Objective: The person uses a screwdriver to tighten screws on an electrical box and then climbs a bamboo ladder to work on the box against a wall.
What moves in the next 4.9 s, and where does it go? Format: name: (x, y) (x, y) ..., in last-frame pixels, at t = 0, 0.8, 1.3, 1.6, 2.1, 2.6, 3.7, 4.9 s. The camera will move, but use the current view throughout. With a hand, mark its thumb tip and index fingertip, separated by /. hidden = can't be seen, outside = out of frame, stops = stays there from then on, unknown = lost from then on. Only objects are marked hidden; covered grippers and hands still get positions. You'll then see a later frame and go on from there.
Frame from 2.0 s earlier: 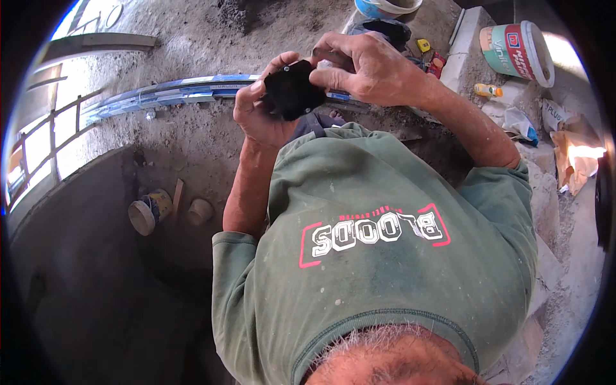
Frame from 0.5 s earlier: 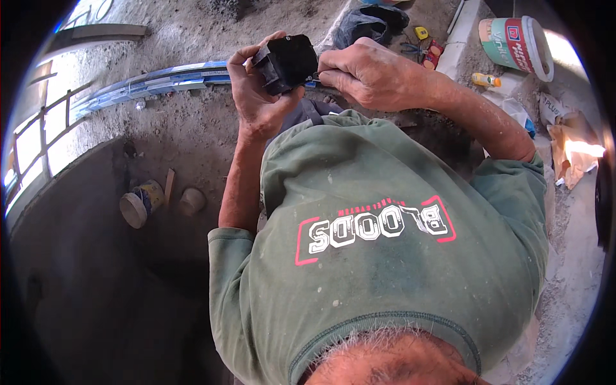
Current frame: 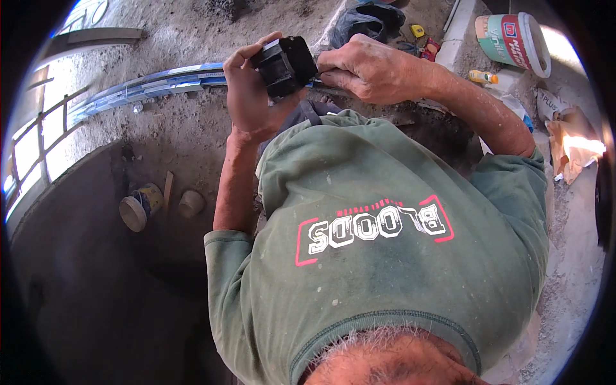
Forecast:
black electrical box: (285, 66) (279, 64) (283, 57) (277, 59) (296, 107) (321, 94) (292, 80) (283, 76)
left hand: (311, 88)/(261, 40) (302, 80)/(261, 38) (301, 68)/(270, 32) (294, 67)/(266, 38) (291, 71)/(309, 83) (326, 80)/(326, 85) (294, 73)/(303, 73) (294, 67)/(297, 62)
right hand: (328, 77)/(325, 72) (325, 83)/(324, 76) (320, 62)/(315, 60) (318, 68)/(315, 60) (329, 86)/(326, 77) (353, 85)/(348, 75) (315, 92)/(304, 77) (309, 75)/(308, 68)

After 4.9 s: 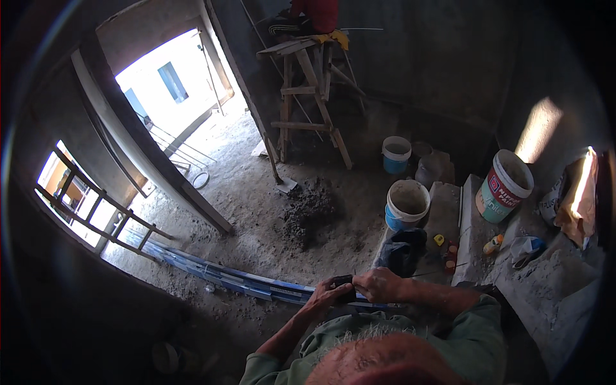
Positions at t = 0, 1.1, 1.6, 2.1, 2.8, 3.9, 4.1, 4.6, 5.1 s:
black electrical box: (343, 288) (344, 287) (318, 278) (350, 252) (406, 236) (420, 237) (455, 180) (481, 178) (503, 177)
thin metal rod screwdriver: hidden hidden hidden (383, 242) (411, 248) (422, 244) (455, 209) hidden hidden
green and red paint bucket: (503, 187) (503, 187) (503, 187) (503, 187) (507, 186) (507, 204) (505, 205) (511, 213) (516, 203)
left hand: (349, 282)/(351, 280) (353, 288)/(345, 272) (316, 280)/(325, 274) (336, 248)/(366, 243) (405, 231)/(406, 235) (421, 232)/(420, 233) (463, 183)/(457, 180) (503, 168)/(489, 154) (508, 175)/(498, 158)
right hand: (358, 286)/(358, 282) (361, 292)/(360, 290) (339, 273)/(341, 268) (388, 224)/(387, 224) (495, 195)/(499, 195) (496, 220)/(498, 220) (496, 221)/(497, 220) (498, 210)/(497, 215) (481, 218)/(480, 218)

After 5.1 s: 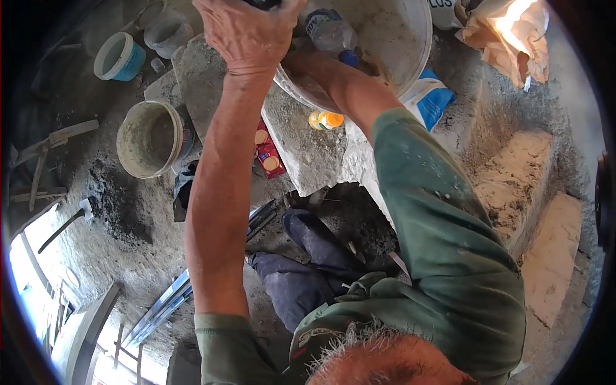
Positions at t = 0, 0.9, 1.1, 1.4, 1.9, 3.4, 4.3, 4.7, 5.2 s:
black electrical box: (262, 3) (96, 218) (179, 335) (224, 358) (215, 349) (107, 373) (87, 370) (84, 368) (84, 367)
thin metal rod screwdriver: hidden hidden hidden (217, 359) (206, 350) (103, 365) hidden hidden hidden
green and red paint bucket: (351, 46) (272, 8) (272, 8) (272, 8) (272, 8) hidden hidden hidden hidden
green-handled chisel: hidden hidden outside (71, 212) hidden hidden hidden hidden hidden
left hand: outside (105, 209)/(90, 221) (174, 328)/(171, 329) (219, 354)/(226, 358) (209, 346)/(216, 349) (108, 380)/(105, 369) (91, 377)/(83, 367) (85, 371)/(79, 365) (82, 369)/(80, 363)

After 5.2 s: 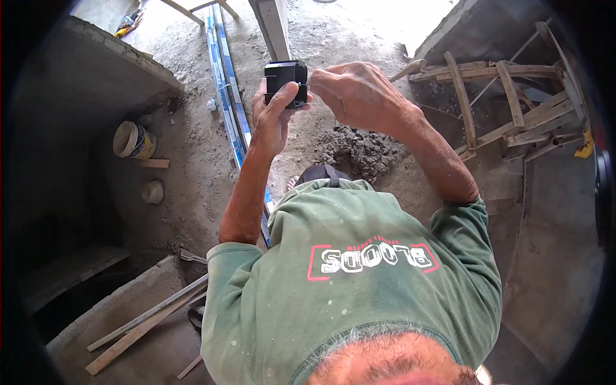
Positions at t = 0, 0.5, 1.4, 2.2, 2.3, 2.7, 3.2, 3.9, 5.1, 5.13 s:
black electrical box: (286, 84) (290, 90) (302, 104) stops
thin metal rod screwdriver: (409, 103) (405, 107) (390, 116) (373, 116) (370, 114) (369, 113) (367, 116) (376, 126) (364, 117) (364, 118)
left hand: (289, 82)/(295, 72) (304, 92)/(292, 76) (322, 113)/(299, 84) (298, 105)/(315, 97) (298, 106)/(311, 95) (306, 108)/(305, 90) (307, 115)/(302, 95) (313, 113)/(307, 97) (293, 107)/(313, 101) (295, 107)/(313, 101)
right hand: (323, 90)/(325, 87) (327, 96)/(323, 91) (335, 112)/(337, 115) (330, 114)/(325, 109) (330, 114)/(325, 110) (329, 113)/(327, 115) (328, 121)/(326, 120) (338, 119)/(328, 112) (321, 112)/(322, 115) (320, 112)/(322, 116)

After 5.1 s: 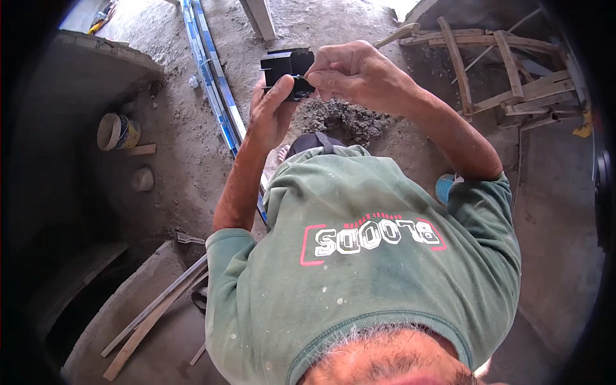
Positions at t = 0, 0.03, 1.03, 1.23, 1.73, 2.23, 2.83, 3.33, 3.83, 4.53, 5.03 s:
black electrical box: (288, 73) (288, 74) (290, 76) (294, 76) (299, 81) (307, 85) (326, 109) (316, 96) (208, 71) (146, 89) (120, 50)
thin metal rod screwdriver: (361, 82) (361, 82) (390, 93) (386, 97) (395, 94) (368, 89) (375, 103) hidden hidden (173, 48) (138, 33)
left hand: (280, 74)/(301, 66) (281, 75)/(301, 66) (306, 80)/(291, 62) (313, 85)/(290, 56) (315, 89)/(294, 65) (320, 98)/(286, 57) (335, 137)/(312, 84) (274, 106)/(321, 102) (211, 91)/(199, 55) (108, 110)/(139, 96) (116, 41)/(118, 39)
right hand: (311, 78)/(312, 81) (311, 78)/(312, 82) (327, 81)/(329, 74) (326, 86)/(327, 90) (332, 86)/(335, 79) (327, 91)/(337, 102) (350, 109)/(352, 108) (331, 121)/(326, 117) (227, 77)/(233, 82) (163, 69)/(161, 69) (134, 41)/(136, 43)

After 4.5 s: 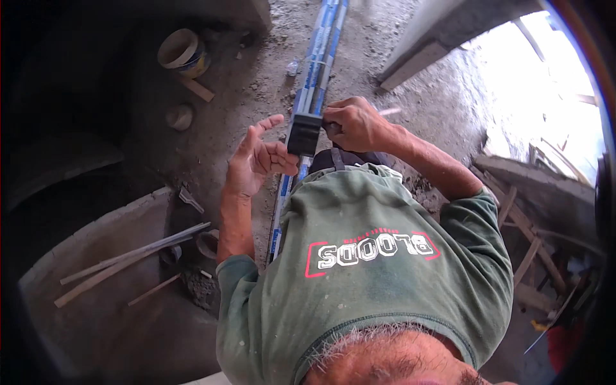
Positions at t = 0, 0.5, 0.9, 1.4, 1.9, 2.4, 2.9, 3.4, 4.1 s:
black electrical box: (304, 135) (302, 34) outside outside outside outside outside outside hidden
thin metal rod screwdriver: (364, 117) (337, 37) outside outside outside outside outside hidden hidden
left hand: (243, 122)/(281, 117) (311, 22)/(303, 7) outside outside outside outside outside unknown
right hand: (335, 126)/(334, 125) (327, 44)/(327, 48) outside outside outside outside outside unknown

